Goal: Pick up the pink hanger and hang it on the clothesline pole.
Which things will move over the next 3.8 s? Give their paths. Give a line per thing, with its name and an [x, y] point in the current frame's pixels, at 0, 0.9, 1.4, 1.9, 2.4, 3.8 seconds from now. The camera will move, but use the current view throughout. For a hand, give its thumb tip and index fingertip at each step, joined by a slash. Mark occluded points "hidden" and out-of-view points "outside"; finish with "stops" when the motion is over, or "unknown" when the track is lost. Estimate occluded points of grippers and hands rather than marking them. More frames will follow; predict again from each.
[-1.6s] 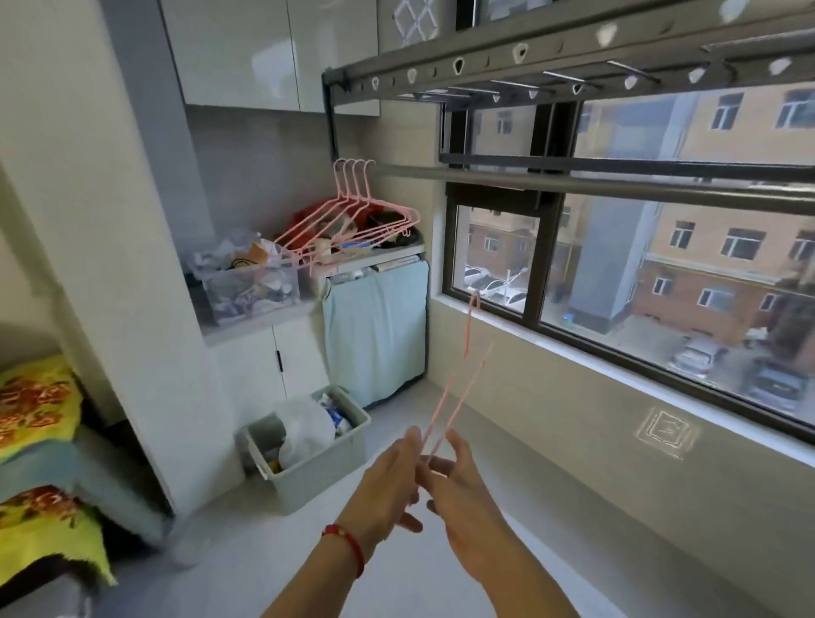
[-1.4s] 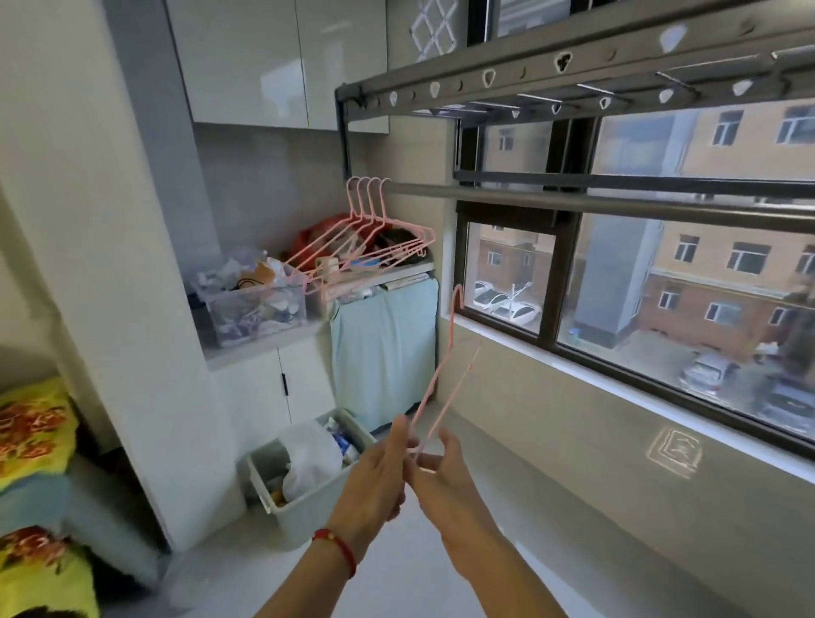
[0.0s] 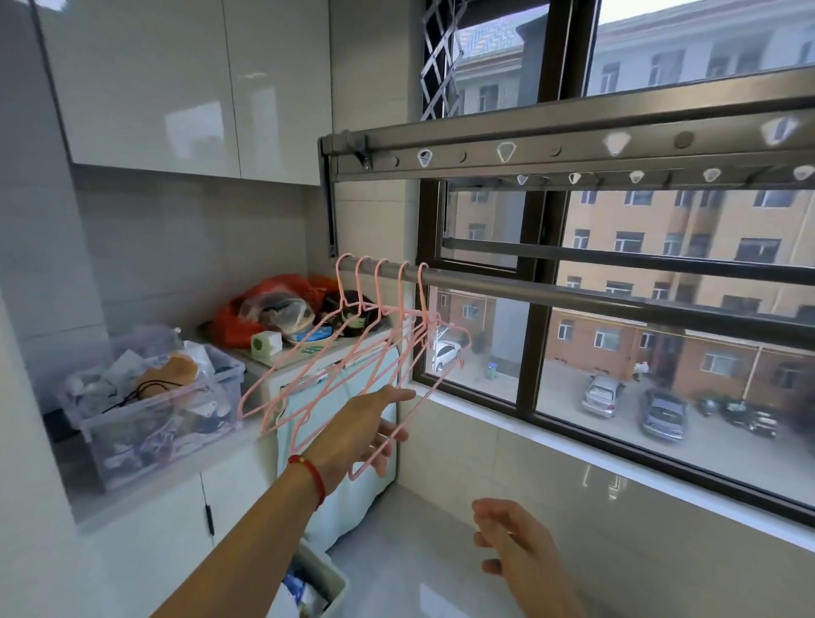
left hand: [400, 386]/[412, 391] [388, 463]/[379, 440] [478, 588]/[485, 566] outside unknown
right hand: [483, 522]/[472, 514] [477, 551]/[462, 540] outside/[529, 603] outside unknown

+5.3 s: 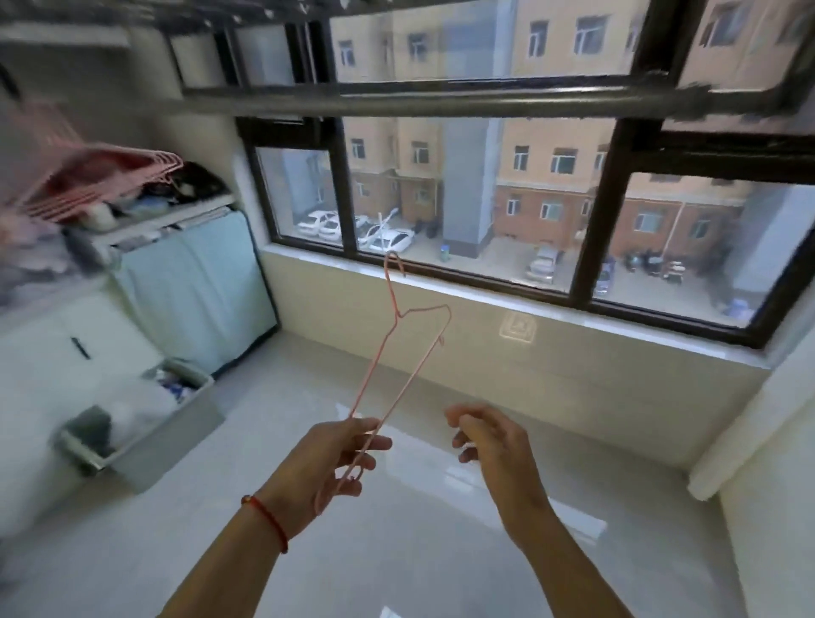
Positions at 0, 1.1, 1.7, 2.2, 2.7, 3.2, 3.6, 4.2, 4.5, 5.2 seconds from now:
pink hanger: [395, 357] [78, 182] [99, 171] stops
left hand: [375, 422]/[382, 436] outside/[46, 221] [32, 181]/[64, 204] [37, 186]/[68, 206] [39, 230]/[69, 240] [149, 271]/[171, 277] [386, 362]/[402, 358] outside outside outside
right hand: [465, 423]/[448, 420] [112, 248]/[102, 242] [98, 231]/[82, 223] [106, 235]/[89, 227] [120, 253]/[106, 247] [197, 293]/[185, 285] [445, 393]/[440, 378] outside outside outside

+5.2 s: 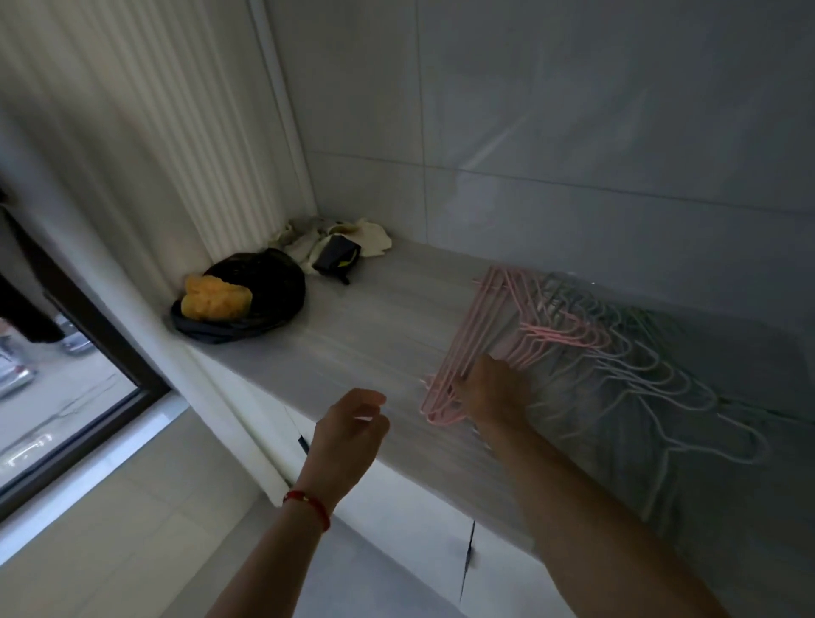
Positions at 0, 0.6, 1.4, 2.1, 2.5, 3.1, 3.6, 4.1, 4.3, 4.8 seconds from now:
pink hanger: [499, 342] [403, 331] hidden hidden hidden hidden hidden hidden hidden hidden
right hand: [457, 373]/[477, 376] [416, 389]/[414, 381] unknown

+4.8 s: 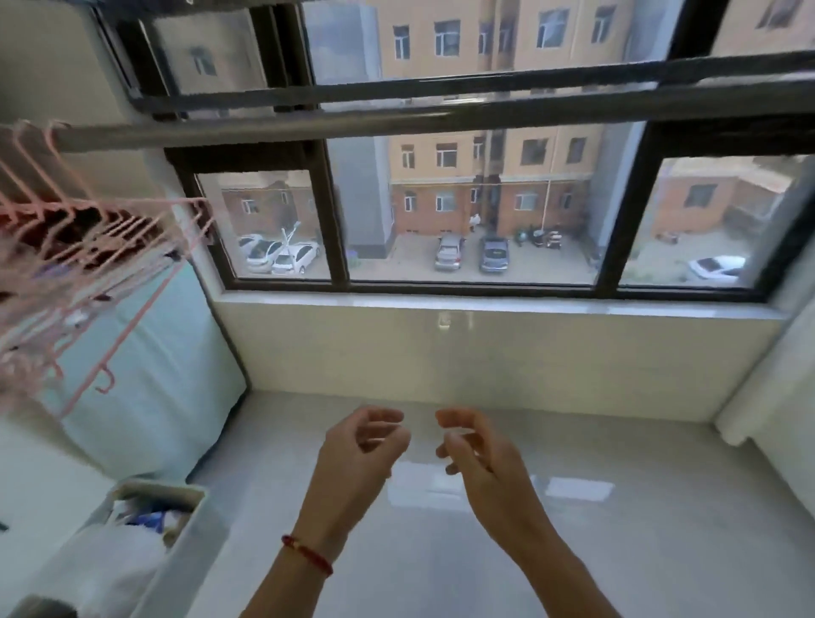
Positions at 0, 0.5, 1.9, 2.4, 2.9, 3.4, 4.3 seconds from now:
pink hanger: hidden hidden outside outside outside outside [470, 536]
left hand: [405, 430]/[403, 418] outside outside outside outside outside outside
right hand: [450, 435]/[438, 419] outside outside outside outside outside [580, 568]/[546, 597]

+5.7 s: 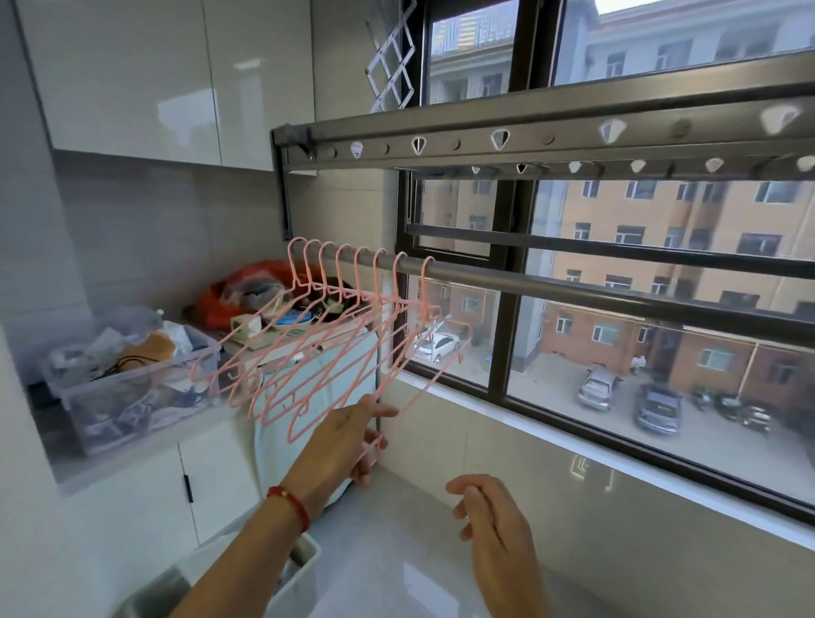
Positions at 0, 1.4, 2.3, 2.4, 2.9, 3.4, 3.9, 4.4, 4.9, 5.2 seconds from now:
left hand: [369, 391]/[398, 410] outside unknown
right hand: [471, 491]/[449, 489] outside unknown

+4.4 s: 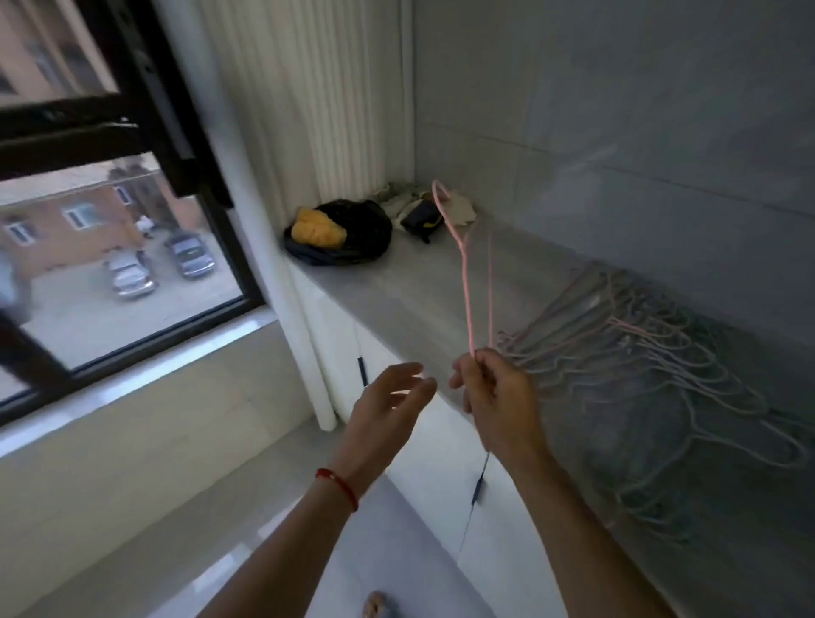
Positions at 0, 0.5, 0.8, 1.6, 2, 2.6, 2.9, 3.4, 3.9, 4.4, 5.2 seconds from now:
pink hanger: [476, 299] outside hidden hidden hidden hidden hidden hidden hidden hidden hidden
left hand: [431, 376]/[424, 363] outside unknown
right hand: [463, 359]/[454, 371] outside unknown

